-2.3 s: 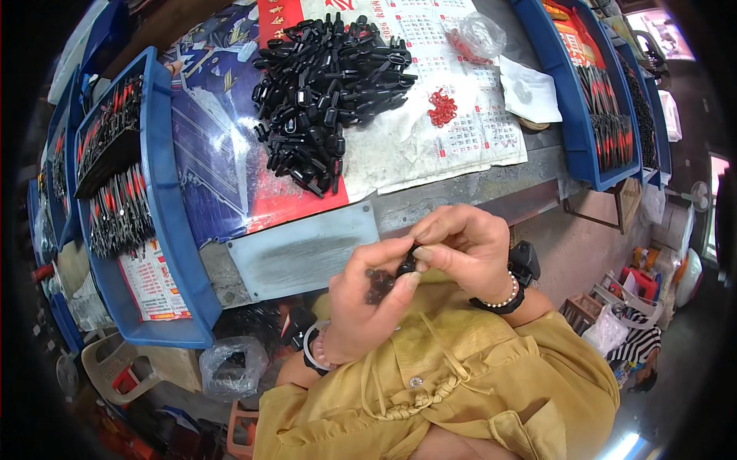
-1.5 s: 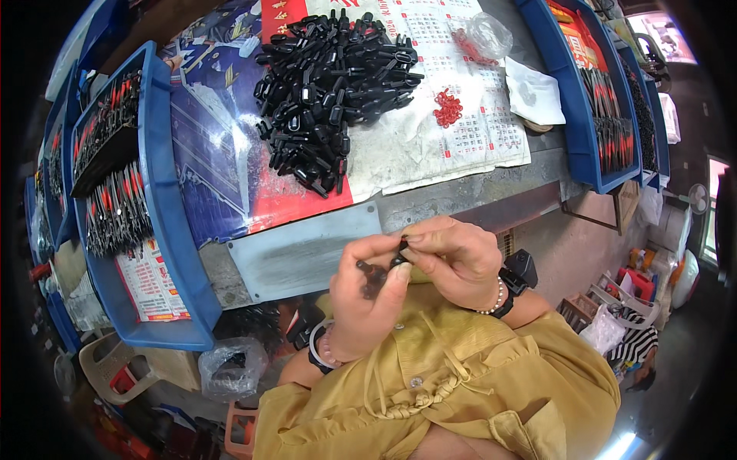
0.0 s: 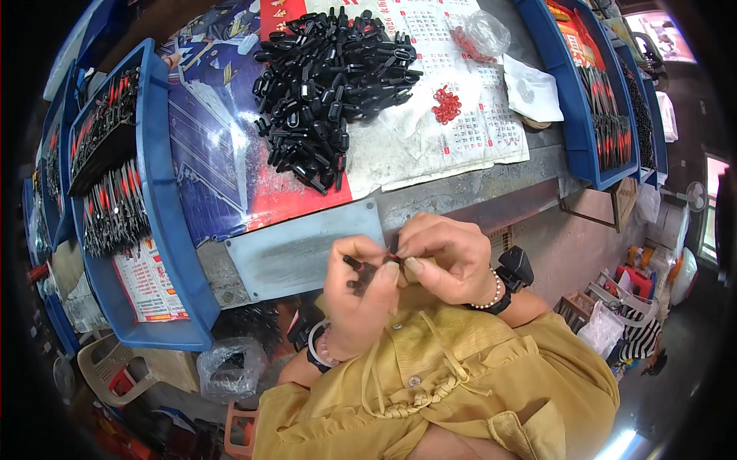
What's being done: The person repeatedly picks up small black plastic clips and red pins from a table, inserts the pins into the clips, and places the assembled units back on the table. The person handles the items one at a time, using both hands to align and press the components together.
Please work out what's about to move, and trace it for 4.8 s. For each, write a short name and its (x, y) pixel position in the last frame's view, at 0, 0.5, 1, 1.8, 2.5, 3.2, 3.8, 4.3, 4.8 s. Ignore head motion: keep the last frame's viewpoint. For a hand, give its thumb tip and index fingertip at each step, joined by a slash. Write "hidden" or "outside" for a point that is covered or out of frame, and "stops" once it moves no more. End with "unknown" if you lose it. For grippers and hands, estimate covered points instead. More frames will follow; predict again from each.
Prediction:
bunch of black plastic clips: (360, 276) (345, 269) (328, 260) (375, 258) (365, 255) (361, 259) (362, 271) (365, 282) (374, 296)
black plastic clip: (390, 260) (353, 248) hidden hidden hidden hidden hidden hidden hidden
black plastic clip: hidden hidden (387, 145) (416, 249) (399, 245) (399, 244) (401, 243) (401, 254) (403, 264)
small red ring: hidden hidden hidden hidden hidden (442, 145) (399, 215) (406, 239) (410, 252)
left hand: (391, 265)/(376, 247) (344, 249)/(363, 238) (347, 250)/(361, 255) (412, 260)/(410, 247) (398, 252)/(399, 242) (396, 256)/(398, 239) (400, 255)/(395, 249) (399, 266)/(393, 254) (406, 280)/(393, 251)
right hand: (409, 259)/(405, 253) (361, 155)/(362, 137) (395, 156)/(383, 123) (428, 257)/(422, 243) (458, 146)/(456, 138) (450, 145)/(453, 143) (410, 217)/(401, 214) (422, 238)/(410, 231) (417, 259)/(424, 253)

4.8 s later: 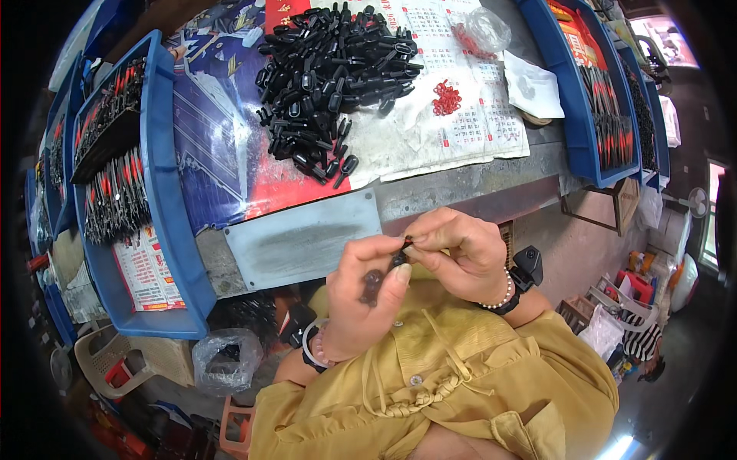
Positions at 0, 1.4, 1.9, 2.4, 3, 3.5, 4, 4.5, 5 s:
bunch of black plastic clips: (371, 286) (358, 269) (353, 267) (345, 266) (322, 257) (357, 262) (347, 254) stops
black plastic clip: (401, 254) (375, 234) (356, 237) hidden hidden hidden hidden hidden hidden
black plastic clip: hidden hidden hidden hidden (366, 174) (381, 243) (381, 239) stops
small red ring: hidden hidden hidden hidden hidden hidden hidden (442, 113) (434, 127)
left hand: (403, 271)/(391, 241) (363, 245)/(383, 230) (347, 238)/(374, 233) (331, 228)/(350, 234) (353, 245)/(358, 231) (390, 249)/(385, 236) (379, 246)/(385, 236) (373, 246)/(380, 233) (373, 249)/(379, 234)

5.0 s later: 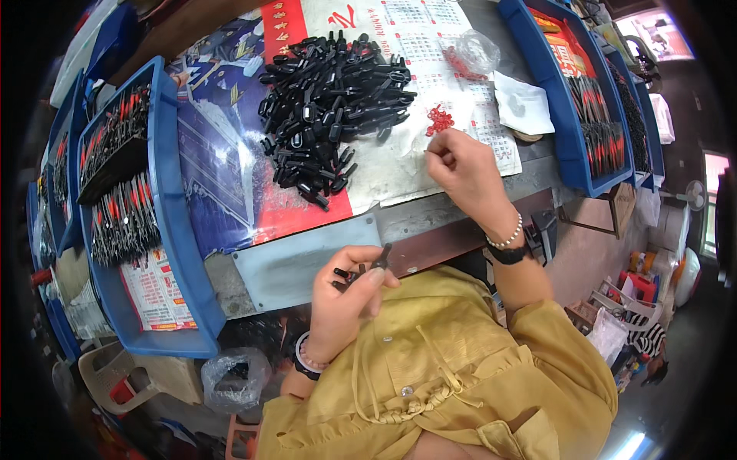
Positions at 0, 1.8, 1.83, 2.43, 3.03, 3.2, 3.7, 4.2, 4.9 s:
bunch of black plastic clips: (347, 278) (363, 295) (363, 295) (352, 292) (299, 342) (253, 382) hidden hidden hidden
black plastic clip: (381, 258) (388, 265) (388, 265) (380, 262) (306, 312) hidden hidden hidden hidden
small red ring: (428, 151) (391, 259) (390, 259) (380, 263) hidden hidden hidden hidden hidden
left hand: (375, 270)/(381, 256) (389, 279)/(379, 258) (389, 279)/(378, 257) (381, 278)/(367, 261) (300, 324)/(303, 305) (244, 373)/(242, 363) (220, 388)/(234, 366) (282, 382)/(279, 365) unknown
right hand: (433, 154)/(440, 154) (398, 268)/(400, 258) (399, 268)/(400, 257) (399, 270)/(392, 260) (330, 319)/(323, 313) (296, 366)/(288, 360) (262, 379)/(246, 367) (327, 335)/(316, 329) (354, 193)/(350, 187)

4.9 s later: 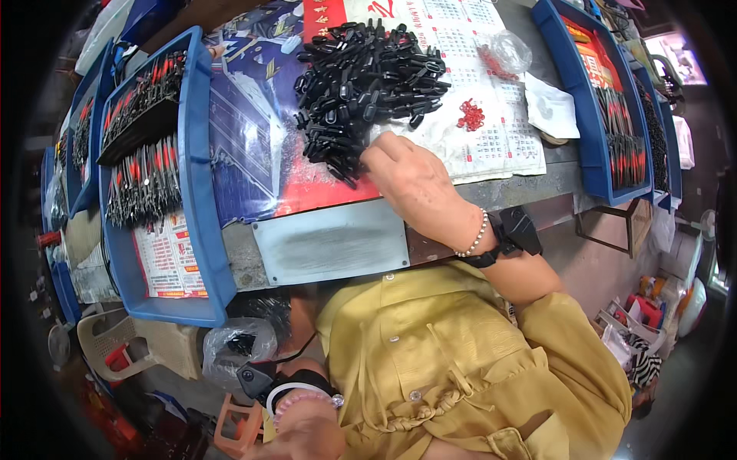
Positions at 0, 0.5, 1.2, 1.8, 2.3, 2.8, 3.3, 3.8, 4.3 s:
black plastic clip: (364, 167) (403, 211) (406, 250) (407, 252) (431, 237) (426, 242) (431, 256) (421, 253) (417, 248)
small red ring: hidden hidden hidden (476, 126) (440, 212) (436, 226) (439, 241) (427, 243) (419, 243)
right hand: (382, 175)/(379, 168) (409, 225)/(415, 210) (476, 139)/(477, 130) (484, 128)/(485, 125) (449, 210)/(443, 207) (447, 225)/(438, 219) (444, 250)/(449, 244) (426, 252)/(438, 239) (426, 253)/(431, 243)

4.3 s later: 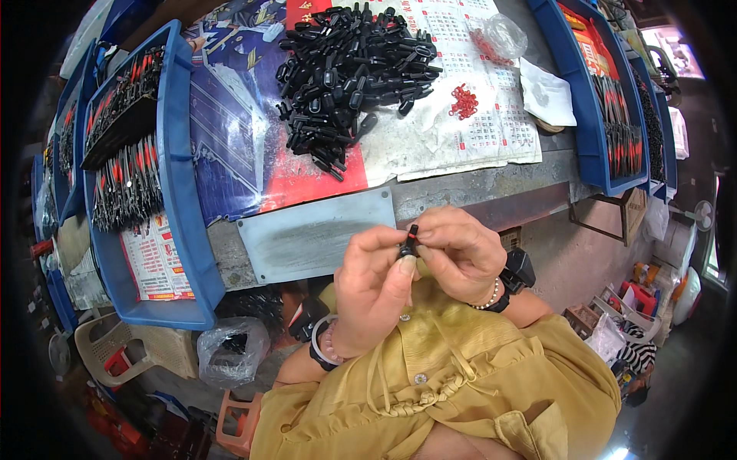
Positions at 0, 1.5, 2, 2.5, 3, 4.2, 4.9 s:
black plastic clip: (409, 243) (385, 237) (379, 245) (380, 250) (382, 255) (392, 285) (389, 284)
black plastic clip: hidden (415, 227) (408, 238) (406, 236) (412, 239) (413, 265) (407, 260)
small red ring: hidden hidden hidden (450, 152) (411, 202) (418, 248) (408, 244)
left hand: (404, 260)/(394, 232) (408, 235)/(412, 228) (405, 249)/(410, 233) (402, 249)/(409, 232) (411, 257)/(405, 234) (416, 279)/(404, 246) (412, 279)/(394, 243)
right hand: (418, 248)/(424, 238) (424, 235)/(417, 225) (461, 120)/(461, 114) (458, 154)/(455, 146) (426, 204)/(413, 201) (426, 254)/(428, 245) (413, 258)/(417, 247)

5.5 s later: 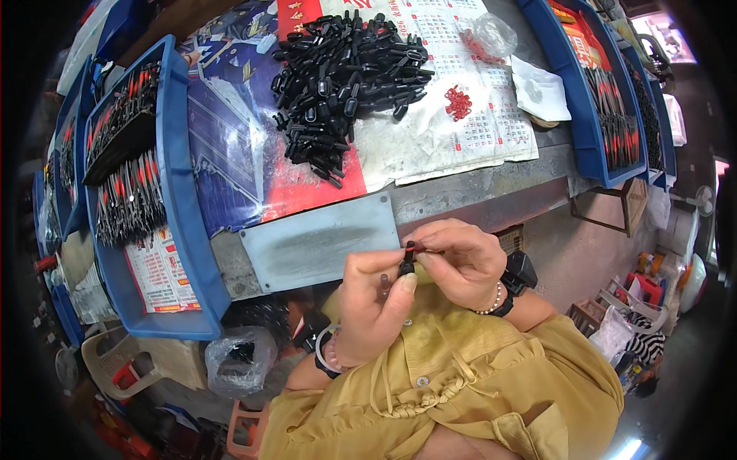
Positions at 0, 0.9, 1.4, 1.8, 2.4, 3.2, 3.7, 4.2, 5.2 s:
black plastic clip: (383, 286) (336, 264) (306, 265) (319, 262) hidden hidden hidden hidden hidden
black plastic clip: (408, 260) (361, 250) hidden hidden hidden hidden hidden hidden hidden
black plastic clip: hidden hidden (326, 167) (362, 232) (409, 246) (389, 247) (413, 238) (408, 243) (402, 241)
small red ring: (409, 251) (361, 252) hidden hidden hidden hidden hidden hidden hidden
small red ring: hidden hidden hidden hidden hidden (456, 119) (413, 207) (413, 224) (404, 234)
left hand: (408, 279)/(391, 256) (354, 261)/(358, 230) (314, 260)/(331, 269) (339, 253)/(340, 224) (397, 253)/(398, 230) (379, 259)/(391, 241) (407, 253)/(411, 234) (401, 257)/(394, 239) (388, 252)/(391, 237)
right hand: (419, 254)/(420, 240) (388, 230)/(384, 224) (353, 178)/(354, 174) (382, 238)/(382, 232) (437, 218)/(429, 216) (464, 116)/(470, 114) (423, 204)/(413, 202) (425, 221)/(412, 216) (421, 239)/(418, 232)

